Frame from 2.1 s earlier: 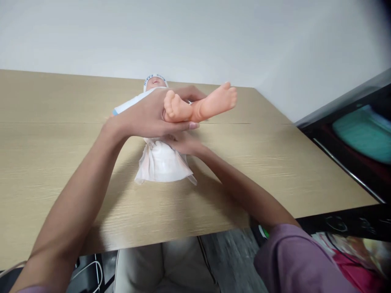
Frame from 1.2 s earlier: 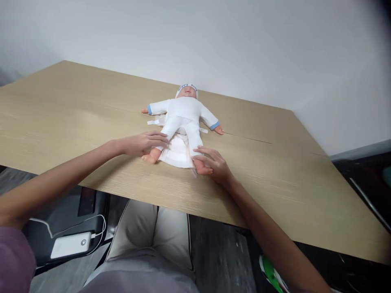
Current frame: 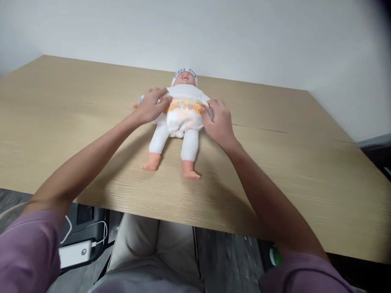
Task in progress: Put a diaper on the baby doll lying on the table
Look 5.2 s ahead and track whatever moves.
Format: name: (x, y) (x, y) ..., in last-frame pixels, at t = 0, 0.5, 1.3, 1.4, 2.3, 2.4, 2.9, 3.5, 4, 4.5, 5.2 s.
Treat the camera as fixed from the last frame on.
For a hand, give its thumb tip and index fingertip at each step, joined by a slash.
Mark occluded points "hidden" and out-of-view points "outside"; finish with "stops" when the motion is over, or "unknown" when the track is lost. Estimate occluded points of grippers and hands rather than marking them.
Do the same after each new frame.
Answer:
white disposable diaper: (184, 116) (182, 130) (178, 138) (178, 139) (180, 133) (178, 132) (172, 132) (174, 137) (174, 135) (177, 131) (181, 133)
right hand: (200, 106)/(201, 114) (197, 112)/(197, 121) (206, 137)/(214, 141) (209, 134)/(216, 141) (195, 136)/(190, 118) (196, 136)/(191, 118) (166, 121)/(163, 112) (162, 116)/(164, 102) (175, 114)/(170, 101) (175, 154)/(175, 153) (178, 155)/(180, 154)

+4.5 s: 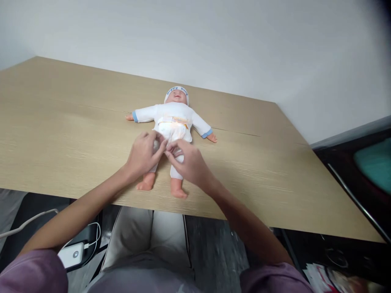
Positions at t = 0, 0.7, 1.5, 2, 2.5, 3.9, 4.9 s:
baby doll in white outfit: (172, 126) (172, 126) (172, 126) (172, 126) (172, 126) (192, 273) (158, 290)
white disposable diaper: (170, 133) (173, 135) (172, 137) (172, 137) (172, 137) outside outside
left hand: (166, 141)/(161, 143) (167, 148)/(159, 148) (166, 149)/(154, 138) (168, 144)/(166, 142) (165, 143)/(164, 143) (135, 267)/(129, 247) outside/(176, 275)
right hand: (168, 152)/(169, 152) (171, 154)/(173, 154) (176, 149)/(184, 148) (175, 149)/(179, 154) (178, 151)/(181, 150) (223, 219)/(213, 203) (180, 246)/(178, 246)

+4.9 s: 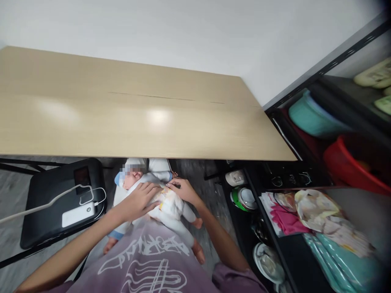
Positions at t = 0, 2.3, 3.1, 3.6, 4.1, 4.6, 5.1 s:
baby doll in white outfit: (153, 202) (147, 209) (145, 207) (146, 208) (145, 209) (141, 212) (158, 197)
white disposable diaper: (169, 207) (154, 166) (157, 166) stops
left hand: (159, 205)/(164, 193) (168, 216)/(168, 206) (167, 213)/(167, 203) (167, 214)/(166, 204) (159, 213)/(162, 200) (119, 220)/(111, 211) (126, 194)/(120, 176)
right hand: (168, 185)/(167, 187) (164, 177)/(170, 170) unknown

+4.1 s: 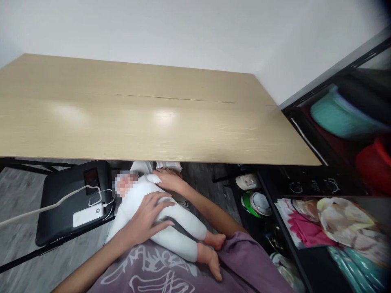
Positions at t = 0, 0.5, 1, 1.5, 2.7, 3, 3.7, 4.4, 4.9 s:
baby doll in white outfit: (153, 213) (149, 216) (166, 205) (167, 165) (160, 101) (160, 93) (160, 91) (159, 88) (159, 88)
white disposable diaper: (168, 168) (168, 168) (168, 168) (168, 168) (168, 168) (168, 168) (168, 168) (168, 168) (170, 183)
left hand: (167, 219)/(170, 205) (127, 223)/(119, 214) (134, 198)/(128, 179) (140, 154)/(133, 144) (143, 97)/(134, 96) (145, 90)/(135, 87) (135, 96)/(129, 85) (131, 97)/(124, 84) (161, 196)/(160, 193)
right hand: (157, 182)/(152, 176) (148, 181)/(145, 177) (188, 176)/(182, 161) (191, 149)/(192, 144) (177, 98)/(182, 98) (177, 91)/(183, 90) (186, 98)/(191, 90) (187, 104)/(189, 91) (183, 180)/(182, 173)

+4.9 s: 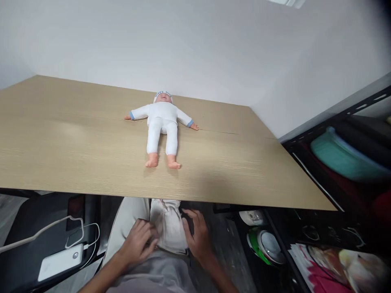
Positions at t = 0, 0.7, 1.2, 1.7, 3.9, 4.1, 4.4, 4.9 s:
white disposable diaper: (168, 225) (174, 269) (164, 199) (163, 206) hidden (160, 150) stops
left hand: (157, 244)/(156, 238) (168, 285)/(166, 240) (157, 223)/(152, 207) (156, 228)/(155, 216) (180, 120)/(183, 114) (177, 128)/(179, 120) (174, 144)/(178, 134) (140, 153)/(152, 146)
right hand: (184, 223)/(183, 213) (186, 267)/(185, 236) (169, 217)/(174, 200) (161, 195)/(165, 176) unknown

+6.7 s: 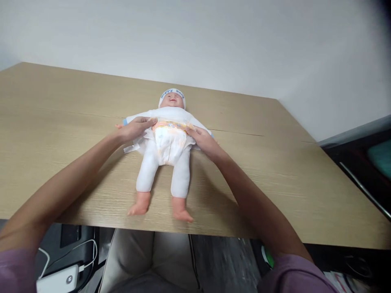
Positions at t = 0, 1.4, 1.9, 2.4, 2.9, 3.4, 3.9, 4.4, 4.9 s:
white disposable diaper: (169, 142) (173, 153) (171, 151) (176, 151) (175, 151) (173, 152) (170, 151) (175, 150) (165, 145)
left hand: (160, 119)/(153, 129) (189, 145)/(190, 131) (188, 144)/(190, 132) (190, 145)/(187, 130) (188, 145)/(190, 126) (190, 147)/(189, 132) (187, 146)/(189, 129) (189, 143)/(189, 120) (142, 139)/(133, 137)
right hand: (184, 125)/(183, 131) (202, 132)/(207, 141) (186, 135)/(186, 134) (195, 142)/(188, 134) (182, 129)/(189, 137) (208, 133)/(210, 144) (183, 126)/(186, 134) (183, 148)/(180, 128) (179, 134)/(175, 126)

